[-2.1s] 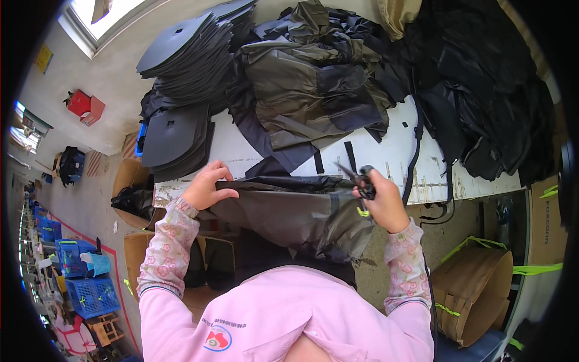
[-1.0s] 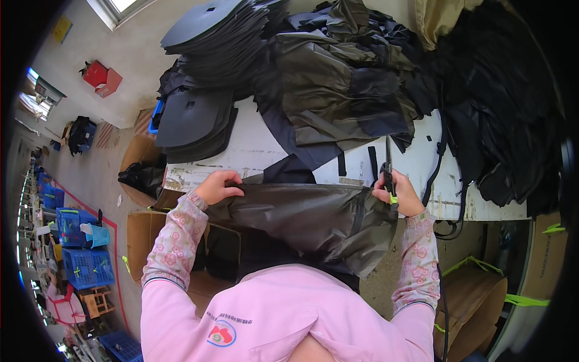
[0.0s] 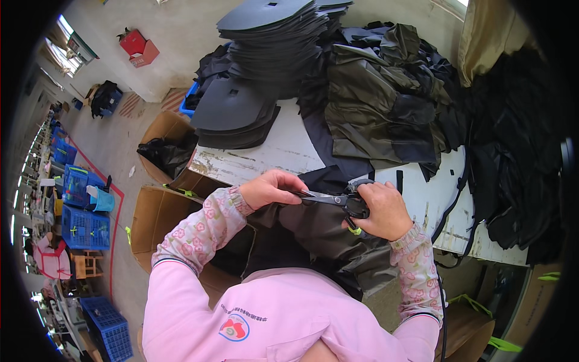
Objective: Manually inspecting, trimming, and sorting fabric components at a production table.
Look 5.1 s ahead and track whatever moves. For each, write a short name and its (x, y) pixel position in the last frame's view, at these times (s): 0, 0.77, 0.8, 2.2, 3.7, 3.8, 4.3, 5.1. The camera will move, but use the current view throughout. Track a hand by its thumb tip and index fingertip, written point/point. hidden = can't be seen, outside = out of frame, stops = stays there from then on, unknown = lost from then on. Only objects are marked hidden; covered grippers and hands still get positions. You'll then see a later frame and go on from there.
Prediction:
black scissors with neon-green tie: (345, 201) (369, 198) (376, 195) (402, 237) (377, 238) (371, 234) (396, 236) (393, 241)
olive and black sewn fabric piece: (326, 228) (329, 227) (331, 228) (324, 235) (335, 184) (335, 182) (327, 192) (328, 193)
left hand: (297, 203)/(307, 194) (295, 201)/(304, 196) (291, 200)/(301, 194) (373, 234)/(375, 230) (353, 237)/(359, 229) (351, 233)/(361, 225) (357, 235)/(359, 231) (358, 240)/(363, 237)
right hand: (347, 223)/(366, 200) (362, 215)/(378, 204) (369, 212)/(384, 201) (402, 258)/(417, 245) (378, 247)/(388, 240) (377, 242)/(385, 235) (385, 246)/(400, 242) (400, 254)/(414, 239)

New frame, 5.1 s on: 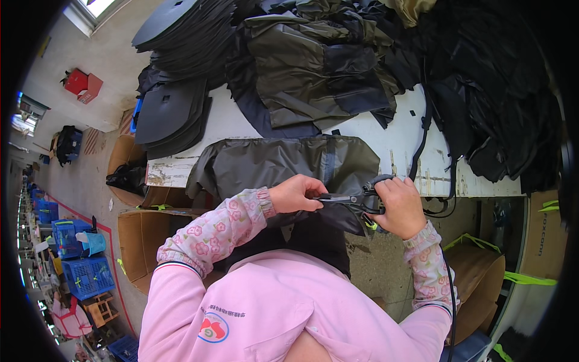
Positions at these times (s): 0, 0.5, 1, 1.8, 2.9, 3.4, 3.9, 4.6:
black scissors with neon-green tie: (358, 200) (361, 202) (357, 202) (377, 182) (398, 165) (398, 162) (382, 158) (375, 154)
olive and black sewn fabric piece: (282, 167) (284, 167) (284, 167) (294, 179) (309, 178) (161, 193) (121, 177) (121, 177)
olive and black sewn fabric piece: (312, 77) (312, 77) (312, 77) (312, 77) (312, 77) (312, 77) (312, 77) (324, 104)
left hand: (321, 208)/(325, 204) (320, 210)/(325, 207) (321, 211)/(326, 207) (248, 221)/(243, 203) (230, 178)/(233, 185) (61, 173)/(67, 171) (119, 112)/(114, 110) (328, 195)/(322, 187)
right hand: (370, 213)/(381, 193) (374, 214)/(384, 198) (369, 214)/(381, 198) (365, 192)/(373, 188) (385, 174)/(391, 172) (382, 170)/(390, 171) (363, 165)/(373, 163) (356, 156)/(362, 157)

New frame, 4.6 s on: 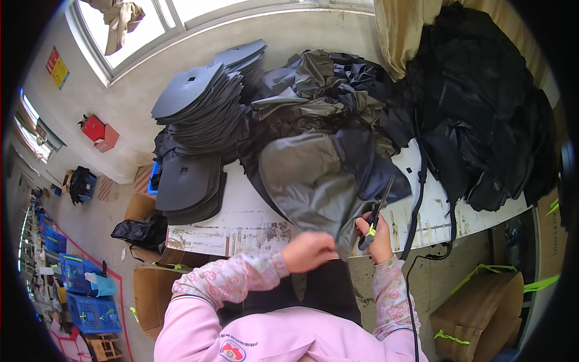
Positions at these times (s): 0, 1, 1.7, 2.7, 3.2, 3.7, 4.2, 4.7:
black scissors with neon-green tie: (375, 217) (421, 242) (362, 252) (379, 234) (377, 233) (328, 243) (302, 246) (303, 249)
olive and black sewn fabric piece: (326, 181) (307, 253) (302, 260) (305, 251) (304, 254) (290, 260) (283, 265) (283, 266)
left hand: (334, 259)/(329, 252) (198, 232)/(196, 231) (249, 270)/(250, 257) (254, 251)/(250, 238) (250, 247)/(253, 241) (260, 252)/(261, 244) (267, 254)/(269, 246) (268, 256)/(270, 249)
right hand: (357, 222)/(363, 221) (404, 250)/(416, 246) (360, 260)/(365, 250) (378, 239)/(381, 232) (377, 243)/(381, 233) (326, 258)/(339, 235) (309, 262)/(320, 239) (310, 267)/(319, 243)

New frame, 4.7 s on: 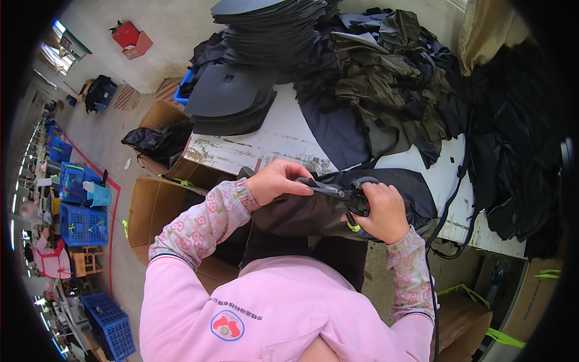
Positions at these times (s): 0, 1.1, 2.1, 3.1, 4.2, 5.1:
black scissors with neon-green tie: (346, 195) (356, 194) (351, 192) (344, 189) (363, 196) (428, 209)
olive and black sewn fabric piece: (326, 208) (328, 208) (327, 210) (325, 217) (329, 219) (330, 200)
left hand: (308, 192)/(312, 185) (308, 187)/(313, 180) (311, 189)/(314, 181) (328, 196)/(332, 191) (331, 196)/(339, 192) (290, 154)/(292, 149)
right hand: (347, 217)/(365, 194) (364, 204)/(379, 193) (358, 203)/(373, 193) (336, 196)/(337, 183) (342, 197)/(352, 192) (412, 214)/(421, 209)

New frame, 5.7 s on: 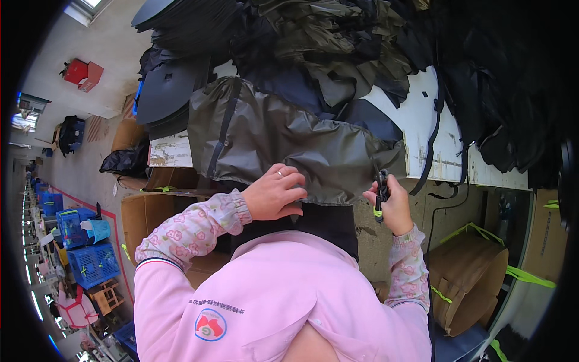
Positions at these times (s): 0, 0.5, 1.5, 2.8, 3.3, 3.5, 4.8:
black scissors with neon-green tie: (381, 186) (357, 197) (379, 170) (361, 108) (343, 97) (387, 119) (391, 92)
olive and black sewn fabric piece: (294, 145) (293, 148) (296, 149) (126, 163) stops
olive and black sewn fabric piece: hidden hidden hidden (308, 70) (310, 68) (314, 73) (311, 121)
left hand: (300, 212)/(304, 196) (312, 203)/(312, 200) (231, 210)/(226, 181) (119, 104)/(113, 98) (262, 16)/(258, 13) (248, 19)/(246, 22) (187, 92)/(188, 83)
right hand: (366, 196)/(379, 189) (341, 211)/(356, 198) (362, 184)/(370, 178) (341, 116)/(355, 112) (342, 110)/(351, 102) (381, 126)/(390, 120) (373, 101)/(382, 98)

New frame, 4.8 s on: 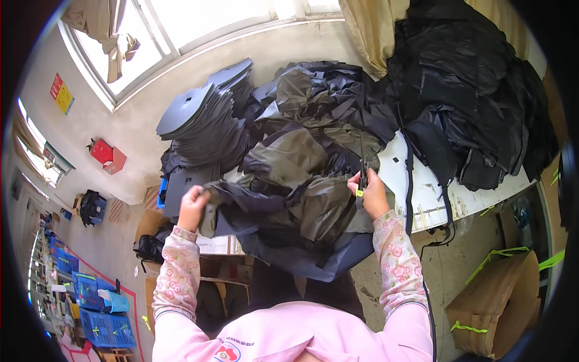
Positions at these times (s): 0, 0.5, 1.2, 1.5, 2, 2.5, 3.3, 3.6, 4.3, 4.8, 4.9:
black scissors with neon-green tie: (364, 174) (382, 150) (532, 197) (409, 217) (362, 230) (385, 227) (340, 238) (361, 230) (350, 247) stops
olive and black sewn fabric piece: (303, 213) (328, 207) (386, 249) (300, 218) (308, 235) (298, 249) (282, 247) (285, 248) (286, 260) stops
left hand: (208, 196)/(208, 188) (292, 203)/(292, 186) (296, 253)/(303, 233) (218, 254)/(203, 247) (268, 253)/(266, 239) (231, 242)/(221, 233) (302, 221)/(299, 211) (301, 231)/(294, 221) (311, 255)/(313, 250) stops
right hand: (350, 186)/(358, 181) (359, 172)/(369, 158) (466, 195)/(488, 172) (392, 228)/(402, 215) (360, 238)/(364, 228) (373, 250)/(378, 238) (335, 252)/(347, 238) (347, 254)/(360, 239) (354, 266)/(369, 243) (358, 265)/(371, 241) (357, 263)/(371, 243)

